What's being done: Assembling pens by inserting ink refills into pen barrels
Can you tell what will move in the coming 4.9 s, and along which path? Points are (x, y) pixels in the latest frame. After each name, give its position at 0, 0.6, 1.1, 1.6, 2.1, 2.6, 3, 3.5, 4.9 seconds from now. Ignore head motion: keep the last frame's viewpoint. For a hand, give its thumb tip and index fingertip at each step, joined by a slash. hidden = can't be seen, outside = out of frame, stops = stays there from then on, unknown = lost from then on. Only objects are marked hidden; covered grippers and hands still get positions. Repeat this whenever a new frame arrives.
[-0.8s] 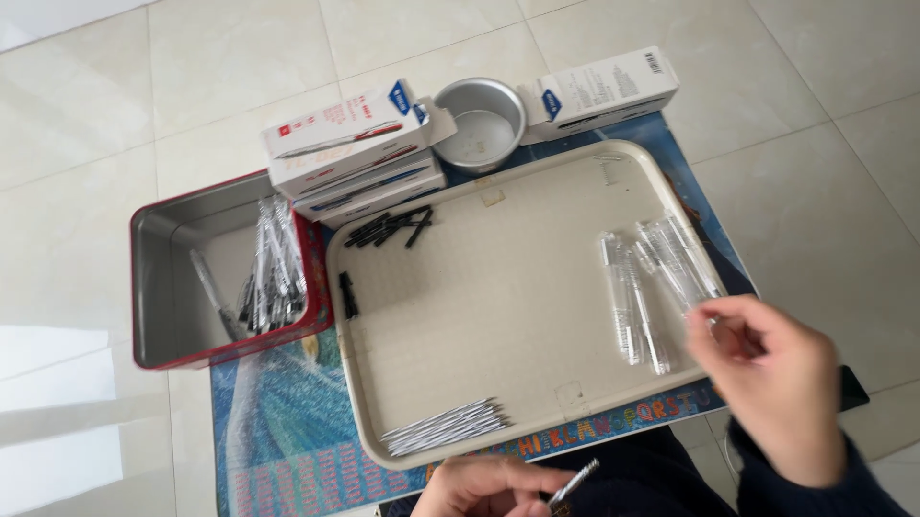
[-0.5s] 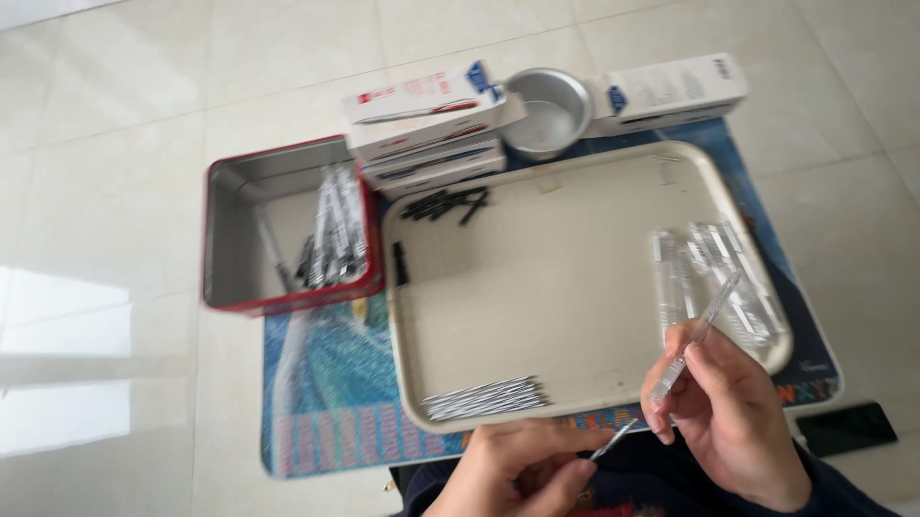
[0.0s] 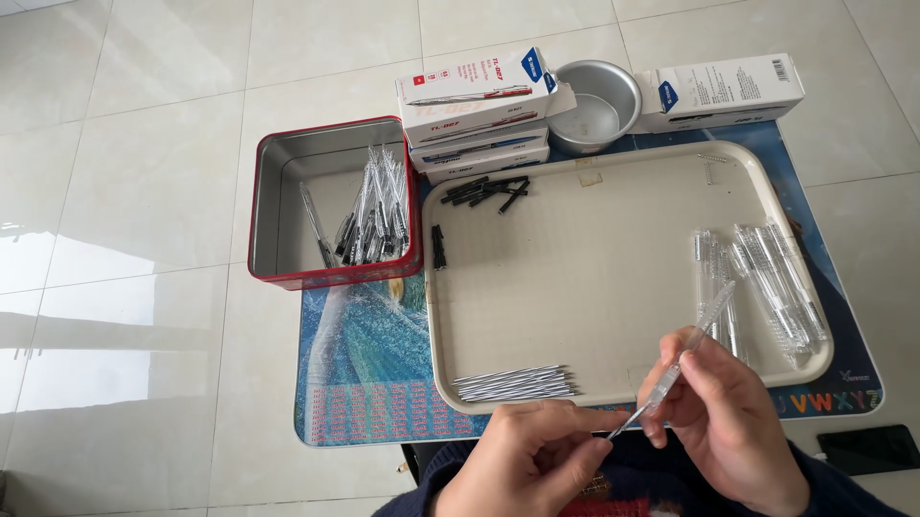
clear pen barrel: (689, 349) (603, 300) (626, 299) (626, 297) (634, 299) (639, 315) (649, 349) (620, 314) hidden
thin ink refill: (628, 422) (575, 318) hidden hidden hidden hidden hidden hidden hidden
black pen end piece: (437, 244) hidden hidden (557, 314) (553, 322) (578, 330) (571, 343) hidden hidden
left hand: (604, 443)/(629, 417) (489, 232)/(482, 229) (432, 266)/(448, 267) (529, 332)/(543, 328) (526, 325)/(541, 325) (562, 349)/(566, 327) (566, 355)/(562, 349) (553, 347)/(551, 355) (254, 260)/(232, 253)
right hand: (682, 354)/(664, 371) (617, 296)/(598, 290) (627, 300)/(607, 300) (621, 302)/(604, 294) (624, 304)/(606, 298) (614, 326)/(588, 322) (595, 358)/(575, 347) (587, 340)/(564, 331) unknown

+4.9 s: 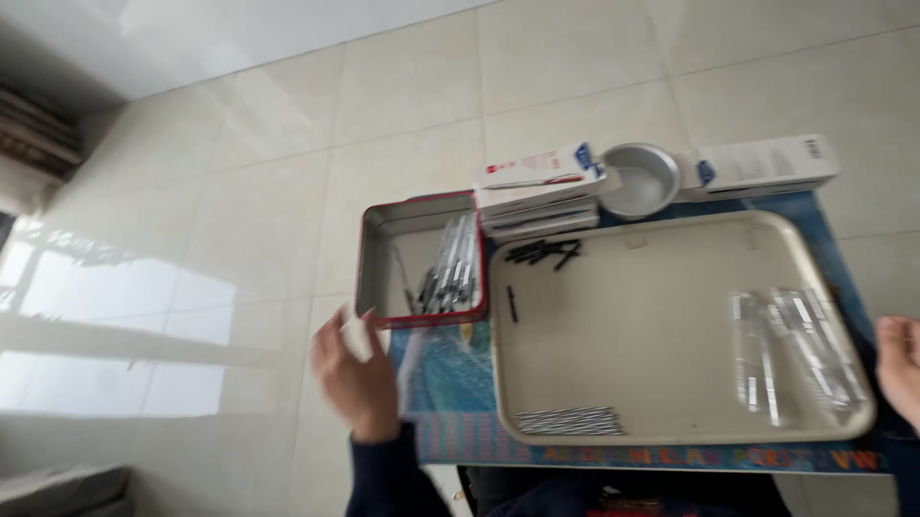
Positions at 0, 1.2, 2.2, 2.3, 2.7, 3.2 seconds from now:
clear pen barrel: (745, 352) (745, 352) (735, 325) (723, 333) (661, 366) (641, 367)
thin ink refill: hidden hidden (577, 397) (584, 385) (588, 361) (606, 366)
left hand: (373, 315)/(357, 309) (561, 414)/(556, 407) (556, 396)/(549, 402) (555, 388)/(551, 395) (541, 366)/(556, 373) (580, 365)/(588, 365)

